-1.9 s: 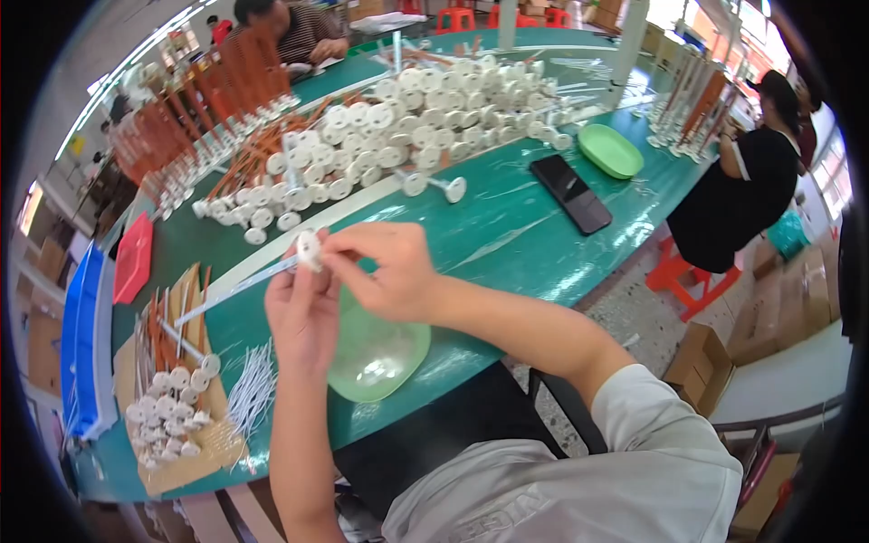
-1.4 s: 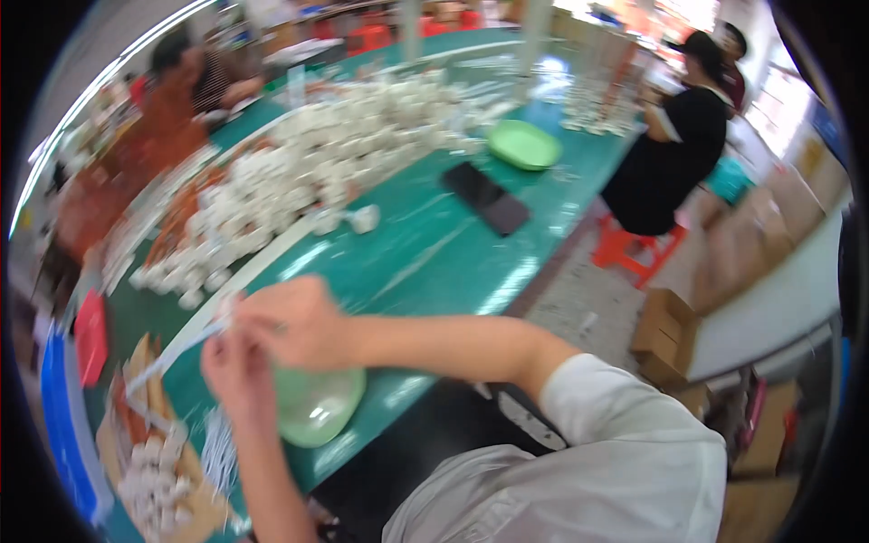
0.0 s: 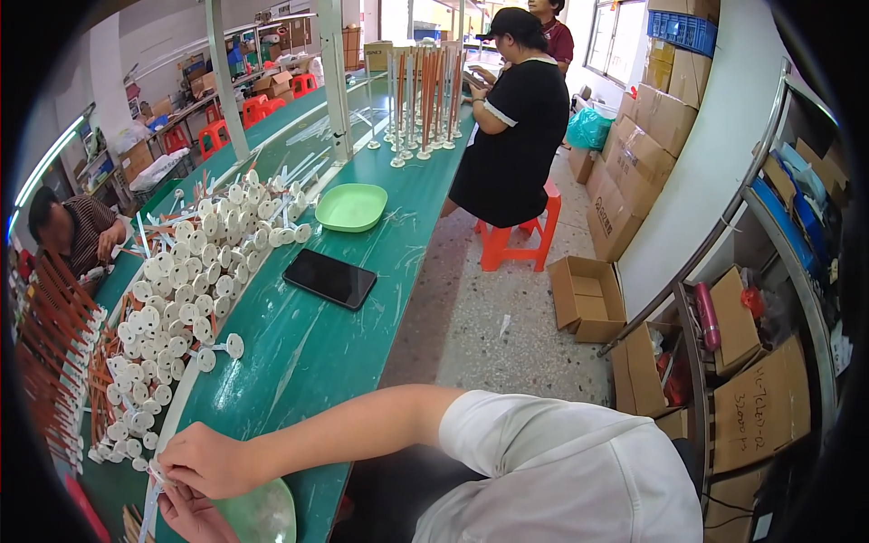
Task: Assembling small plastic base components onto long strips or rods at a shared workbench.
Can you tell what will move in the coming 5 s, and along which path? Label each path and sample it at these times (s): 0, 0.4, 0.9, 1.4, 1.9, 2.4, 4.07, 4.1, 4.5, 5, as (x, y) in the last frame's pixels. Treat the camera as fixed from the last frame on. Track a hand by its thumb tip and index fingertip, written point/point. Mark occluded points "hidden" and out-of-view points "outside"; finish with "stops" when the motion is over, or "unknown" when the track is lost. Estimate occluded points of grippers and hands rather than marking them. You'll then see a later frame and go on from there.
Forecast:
white LED strip with round base: (151, 505) (152, 525) (156, 511) (151, 506) hidden hidden hidden hidden hidden hidden
left hand: (161, 483)/(163, 467) (168, 497)/(169, 476) (175, 481)/(171, 465) (169, 480)/(169, 464) (129, 531)/(129, 532) unknown
right hand: (178, 477)/(182, 475) (181, 487)/(179, 481) (181, 470)/(174, 467) (181, 472)/(175, 470) (185, 459)/(184, 454) (208, 495)/(204, 488) (209, 495)/(194, 490) stops

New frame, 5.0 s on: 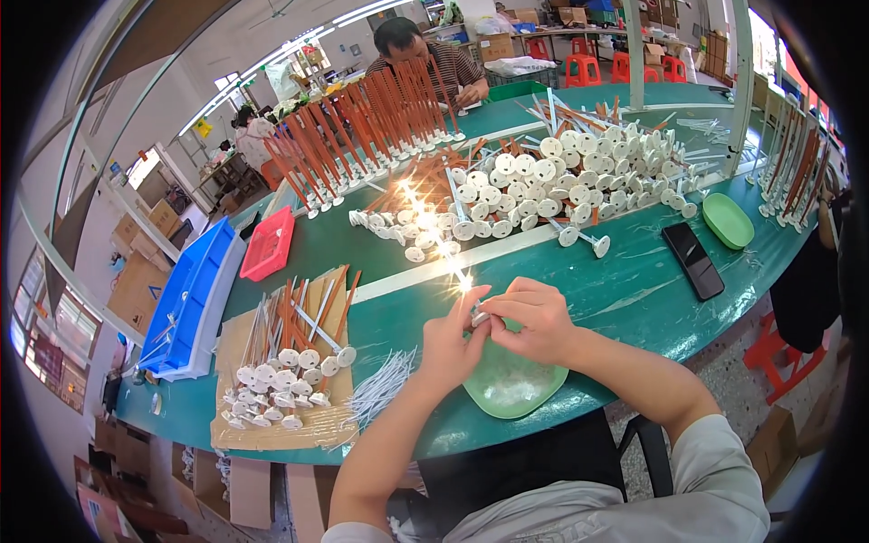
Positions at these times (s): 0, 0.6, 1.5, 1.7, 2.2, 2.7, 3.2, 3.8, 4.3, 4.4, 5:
white LED strip with round base: (445, 250) (457, 248) (430, 255) (433, 255) (425, 262) (436, 269) (425, 269) (414, 318) stops
left hand: (488, 321)/(483, 285) (492, 324)/(490, 298) (480, 310)/(479, 297) (486, 313)/(484, 300) (476, 307)/(471, 291) (477, 316)/(461, 289) (469, 312)/(454, 289) (469, 315)/(459, 268) (474, 319)/(466, 278) stops
right hand: (495, 317)/(486, 307) (496, 317)/(488, 310) (503, 384)/(493, 375) (499, 376)/(495, 371) (492, 330)/(495, 324) (487, 305)/(489, 302) (491, 309)/(491, 304) (497, 310)/(499, 306) (491, 313)/(491, 309) stops

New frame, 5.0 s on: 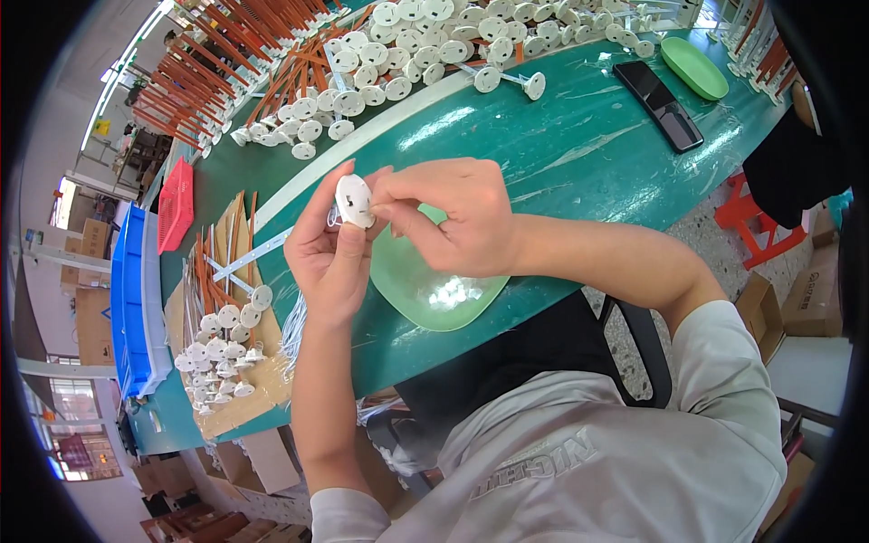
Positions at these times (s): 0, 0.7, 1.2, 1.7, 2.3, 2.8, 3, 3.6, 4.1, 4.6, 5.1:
white LED strip with round base: (276, 243) (282, 237) (248, 237) (134, 330) hidden hidden hidden hidden hidden hidden hidden
white LED strip with round base: (337, 72) (337, 72) (337, 72) (337, 72) (337, 72) (329, 69) (315, 95) (337, 160) (345, 153) (335, 149) (301, 150)
left hand: (355, 221)/(345, 160) (357, 217)/(349, 160) (365, 203)/(357, 161) (166, 349)/(163, 337) (206, 190)/(193, 192) (362, 115)/(346, 95) (374, 135)/(359, 111) (360, 219)/(322, 194) (343, 210)/(333, 191) (352, 219)/(360, 187) (342, 227)/(346, 195)
right hand: (390, 204)/(382, 199) (386, 206)/(377, 199) (389, 192)/(381, 183) (394, 193)/(390, 190) (398, 207)/(394, 201) (386, 218)/(387, 211) (391, 200)/(398, 186) (371, 228)/(378, 219) (380, 228)/(379, 221) (378, 226)/(381, 223) (376, 238)/(371, 238)

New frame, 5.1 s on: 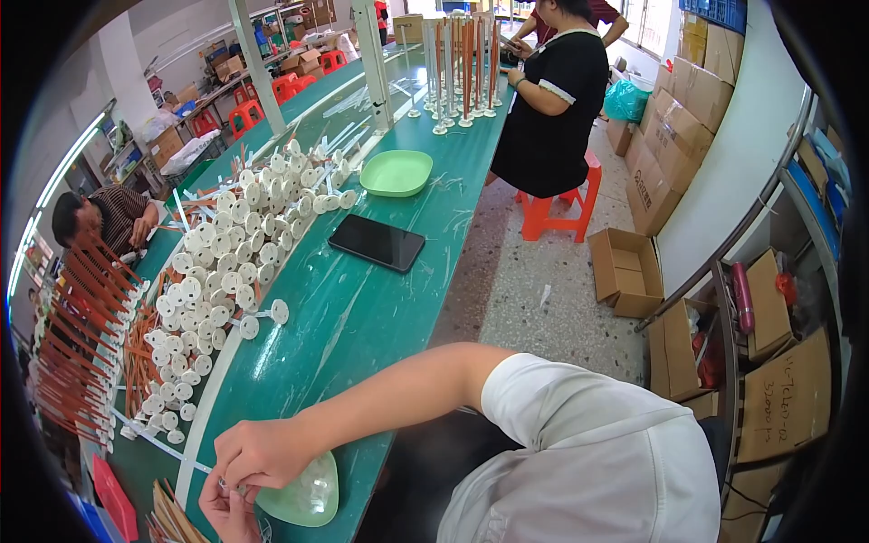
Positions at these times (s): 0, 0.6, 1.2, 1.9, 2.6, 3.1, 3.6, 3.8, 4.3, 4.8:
white LED strip with round base: (170, 449) (152, 469) (153, 469) (157, 454) (150, 451) (147, 442) (145, 443) (141, 446) (138, 449) (162, 462)
left hand: (228, 487)/(218, 463) (190, 481)/(184, 464) (213, 474)/(208, 461) (223, 476)/(224, 460) (233, 476)/(231, 465) (245, 481)/(237, 470) (233, 478)/(234, 466) (226, 476)/(228, 466) (226, 475)/(229, 471) (216, 472)/(207, 441)
right hand: (247, 487)/(242, 489) (262, 488)/(251, 475) (310, 499)/(295, 501) (242, 485)/(241, 473) (228, 476)/(240, 471) (235, 487)/(243, 475) (231, 479)/(236, 470) (232, 472)/(233, 464) (235, 473)/(238, 466) (226, 449)/(221, 445)

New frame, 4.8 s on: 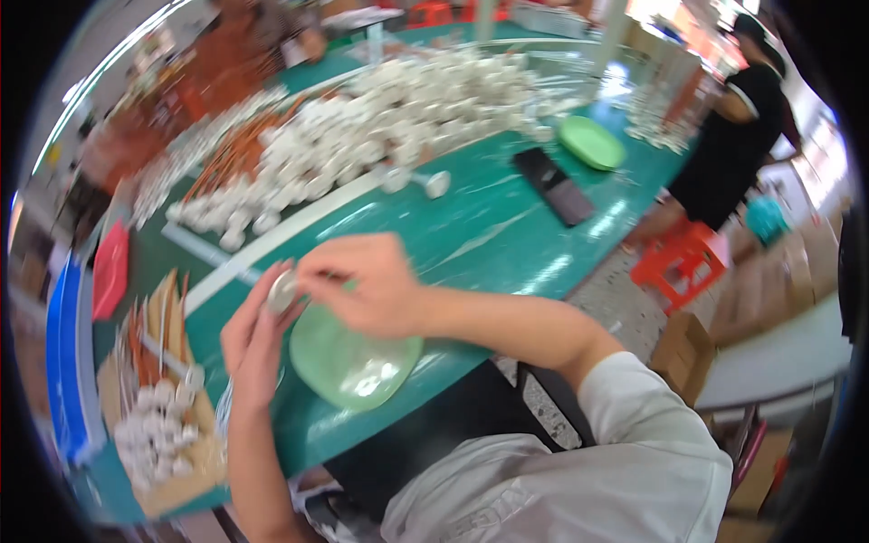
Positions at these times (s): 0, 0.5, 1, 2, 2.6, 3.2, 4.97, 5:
white LED strip with round base: (224, 261) (208, 305) (208, 328) (65, 364) (97, 426) hidden hidden hidden
left hand: (266, 306)/(273, 269) (267, 319)/(266, 280) (284, 319)/(271, 280) (108, 381)/(95, 362) (128, 455)/(127, 452) (192, 219)/(175, 211) (273, 307)/(285, 274) (273, 306)/(285, 274)
right hand: (303, 287)/(301, 280) (300, 310)/(300, 307) (299, 310)/(294, 306) (301, 294)/(299, 286) (310, 311)/(313, 299) (318, 299)/(317, 295) (299, 305)/(286, 289) (300, 306)/(286, 292)

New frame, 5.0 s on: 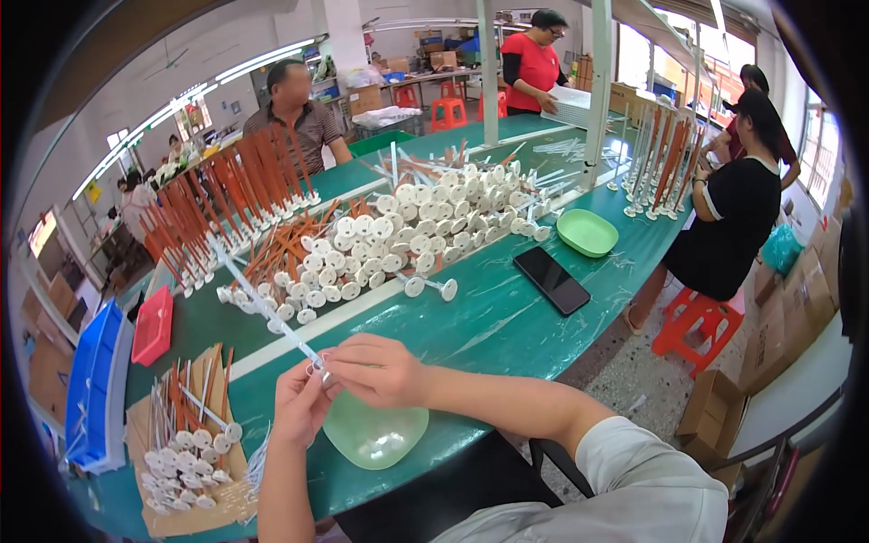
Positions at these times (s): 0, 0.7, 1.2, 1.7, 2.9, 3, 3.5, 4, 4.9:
white LED strip with round base: (273, 316) (282, 310) (278, 302) (303, 284) (248, 317) (249, 316) (257, 313) (261, 316) (267, 370)
left hand: (319, 375)/(331, 352) (334, 377)/(339, 352) (338, 377)/(338, 347) (350, 377)/(340, 346) (306, 353)/(307, 339) (307, 353)/(308, 340) (317, 358)/(316, 343) (319, 358)/(317, 343) (302, 365)/(306, 343)
right hand: (341, 376)/(332, 364) (347, 376)/(337, 368) (349, 373)/(338, 366) (348, 361)/(341, 353) (359, 408)/(346, 393) (368, 424)/(354, 406) (373, 420)/(365, 410) (356, 397)/(359, 393) (340, 364)/(336, 358)

